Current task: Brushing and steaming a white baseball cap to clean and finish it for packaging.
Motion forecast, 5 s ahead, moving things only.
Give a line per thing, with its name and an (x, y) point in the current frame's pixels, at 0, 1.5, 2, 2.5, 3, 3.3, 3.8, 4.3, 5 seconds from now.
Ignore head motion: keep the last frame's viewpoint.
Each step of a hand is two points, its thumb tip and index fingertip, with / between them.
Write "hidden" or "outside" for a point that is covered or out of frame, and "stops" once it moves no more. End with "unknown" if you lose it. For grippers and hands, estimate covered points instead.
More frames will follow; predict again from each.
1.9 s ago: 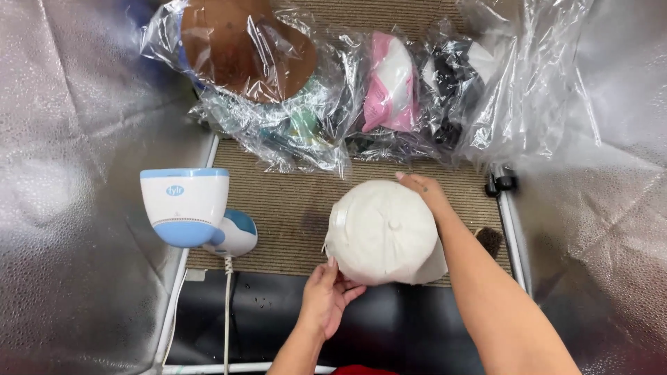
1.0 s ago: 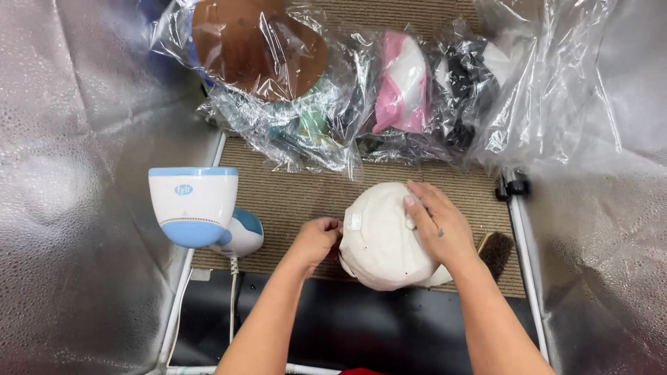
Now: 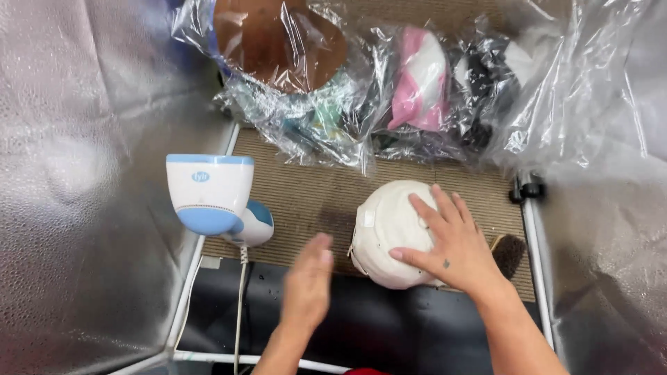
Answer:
white and blue handheld steamer: (221, 210) (337, 180) (319, 172) (356, 163) (359, 155) (368, 165) (338, 157) (342, 159) (318, 188)
left hand: (326, 255)/(330, 239) (376, 175)/(361, 156) (347, 166)/(341, 170) (386, 180)/(384, 170) (391, 165)/(386, 159) (394, 170)/(389, 163) (368, 167)/(362, 157) (369, 169)/(364, 159) (359, 182)/(345, 168)
right hand: (395, 254)/(414, 197) (388, 256)/(438, 200) (404, 246)/(435, 202) (393, 241)/(443, 191) (398, 243)/(450, 196) stops

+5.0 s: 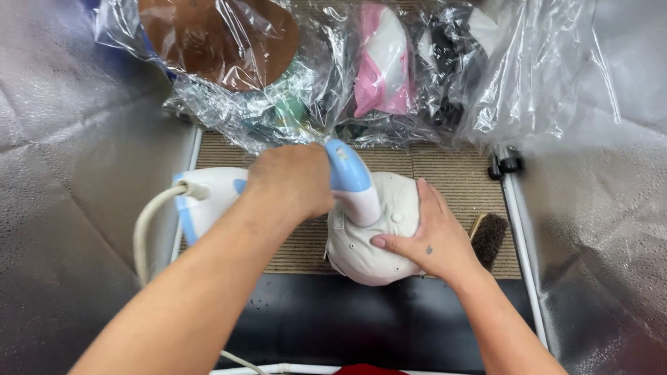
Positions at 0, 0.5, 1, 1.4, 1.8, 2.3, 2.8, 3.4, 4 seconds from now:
white baseball cap: (375, 229) (375, 230) (379, 233) (377, 229) (376, 230) (378, 232) (389, 234) (391, 221) (393, 221)
white and blue handheld steamer: (281, 191) (307, 174) (336, 157) (277, 215) (265, 215) (268, 233) (305, 243) (290, 304) (296, 281)
left hand: (323, 180)/(309, 165) (339, 165)/(332, 157) (365, 143)/(357, 134) (308, 181)/(302, 170) (284, 224)/(278, 206) (291, 242)/(288, 229) (316, 234)/(325, 222) (310, 295)/(305, 288) (323, 275)/(304, 251)
right hand: (369, 239)/(422, 180) (367, 239)/(421, 180) (368, 239)/(421, 178) (372, 243)/(424, 183) (375, 245)/(424, 183) (377, 246)/(421, 181) (423, 254)/(448, 222) (414, 188)/(414, 171) (396, 181)/(400, 166)

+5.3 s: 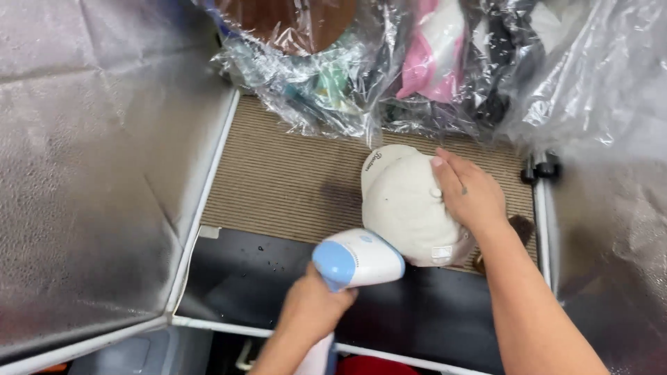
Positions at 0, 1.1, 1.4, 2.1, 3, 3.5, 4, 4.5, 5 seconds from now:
white and blue handheld steamer: (328, 300) (325, 275) (323, 254) (320, 248) (280, 302) (295, 288) (283, 301) (307, 245) (321, 237)
wooden bristle brush: (511, 237) (511, 237) (511, 237) (511, 237) (496, 275) (506, 227) (467, 179) (505, 226) (541, 217)
left hand: (352, 290)/(325, 272) (352, 258)/(343, 256) (346, 239)/(339, 237) (343, 229)/(337, 229) (299, 299)/(291, 299) (317, 285)/(311, 274) (300, 307)/(287, 282) (331, 254)/(310, 235) (355, 218)/(357, 212)
right hand: (439, 160)/(437, 152) (439, 158)/(441, 154) (438, 158)/(439, 154) (437, 159)/(438, 151) (485, 250)/(508, 250) (531, 252)/(552, 246) (509, 202)/(515, 199) (511, 209)/(509, 198) (459, 168)/(452, 156)

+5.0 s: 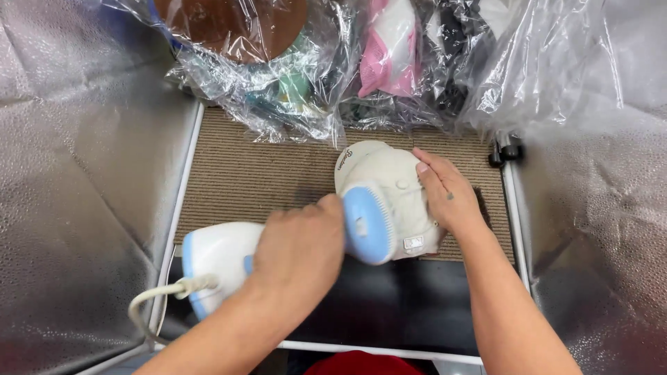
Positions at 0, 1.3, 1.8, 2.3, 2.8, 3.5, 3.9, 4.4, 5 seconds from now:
white baseball cap: (391, 198) (388, 202) (388, 192) (387, 186) (396, 200) (387, 210) (388, 212) (379, 215) (379, 219)
white and blue handheld steamer: (292, 250) (314, 290) (310, 256) (341, 236) (288, 257) (282, 226) (327, 273) (285, 215) (274, 196)
left hand: (323, 227)/(325, 221) (331, 278)/(313, 260) (352, 233)/(351, 222) (380, 228)/(386, 214) (308, 267)/(279, 226) (302, 221)/(297, 199) (341, 267)/(349, 256) (305, 208)/(291, 198) (309, 182)/(299, 167)
right hand: (422, 163)/(415, 152) (404, 149)/(413, 170) (401, 151)/(392, 160) (397, 150)/(394, 154) (419, 144)/(399, 160) (459, 230)/(452, 231) (417, 145)/(390, 158) (416, 197)/(427, 165) (377, 163)/(360, 157)

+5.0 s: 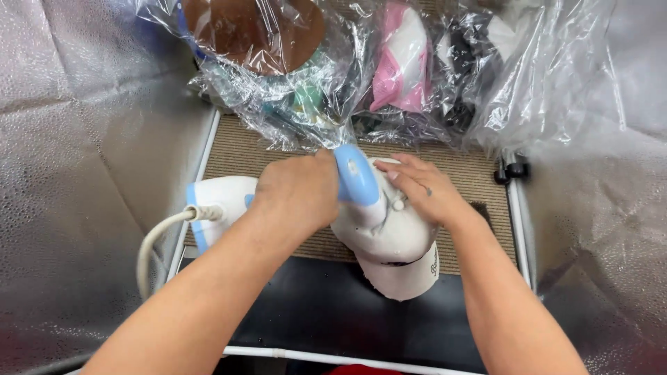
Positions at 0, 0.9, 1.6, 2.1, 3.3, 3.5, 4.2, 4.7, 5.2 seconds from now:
white and blue handheld steamer: (292, 198) (301, 180) (293, 190) (302, 285) (274, 218) (302, 203) (332, 313) (306, 281) (275, 175)
left hand: (326, 187)/(317, 172) (321, 168)/(317, 173) (324, 175)/(307, 163) (325, 260)/(318, 267) (307, 216)/(283, 192) (335, 191)/(324, 177) (351, 295)/(346, 299) (324, 261)/(315, 263) (294, 173)/(255, 163)

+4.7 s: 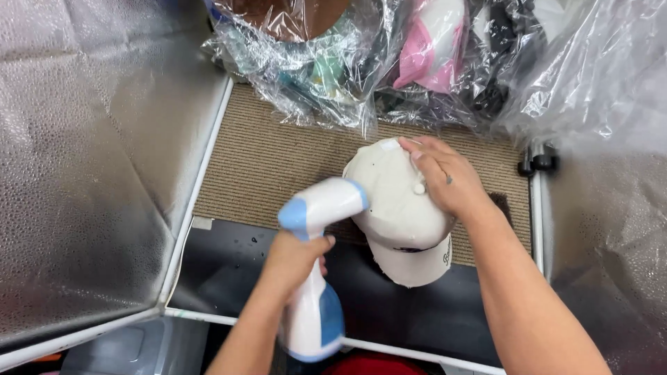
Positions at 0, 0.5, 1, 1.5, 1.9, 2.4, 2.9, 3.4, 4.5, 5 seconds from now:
white baseball cap: (402, 208) (398, 211) (402, 208) (394, 212) (385, 219) stops
white and blue handheld steamer: (313, 262) (286, 150) (212, 153) stops
wooden bristle brush: (500, 206) (500, 206) (500, 206) (500, 206) (498, 219) (503, 186) (424, 152) (429, 131) (458, 179) (462, 234)
left hand: (331, 243)/(322, 244) (306, 149)/(265, 136) (237, 157)/(216, 150) (350, 219)/(340, 195) (342, 243)/(341, 243) (349, 253)/(343, 246) (350, 256)/(345, 251) stops
right hand: (419, 155)/(403, 144) (419, 156)/(404, 145) (440, 156)/(429, 145) (460, 213)/(439, 210) (477, 205)/(515, 185) (505, 224)/(522, 227) (423, 161)/(418, 138) (416, 155)/(411, 133) (460, 194)/(453, 184) (458, 238)/(457, 226)

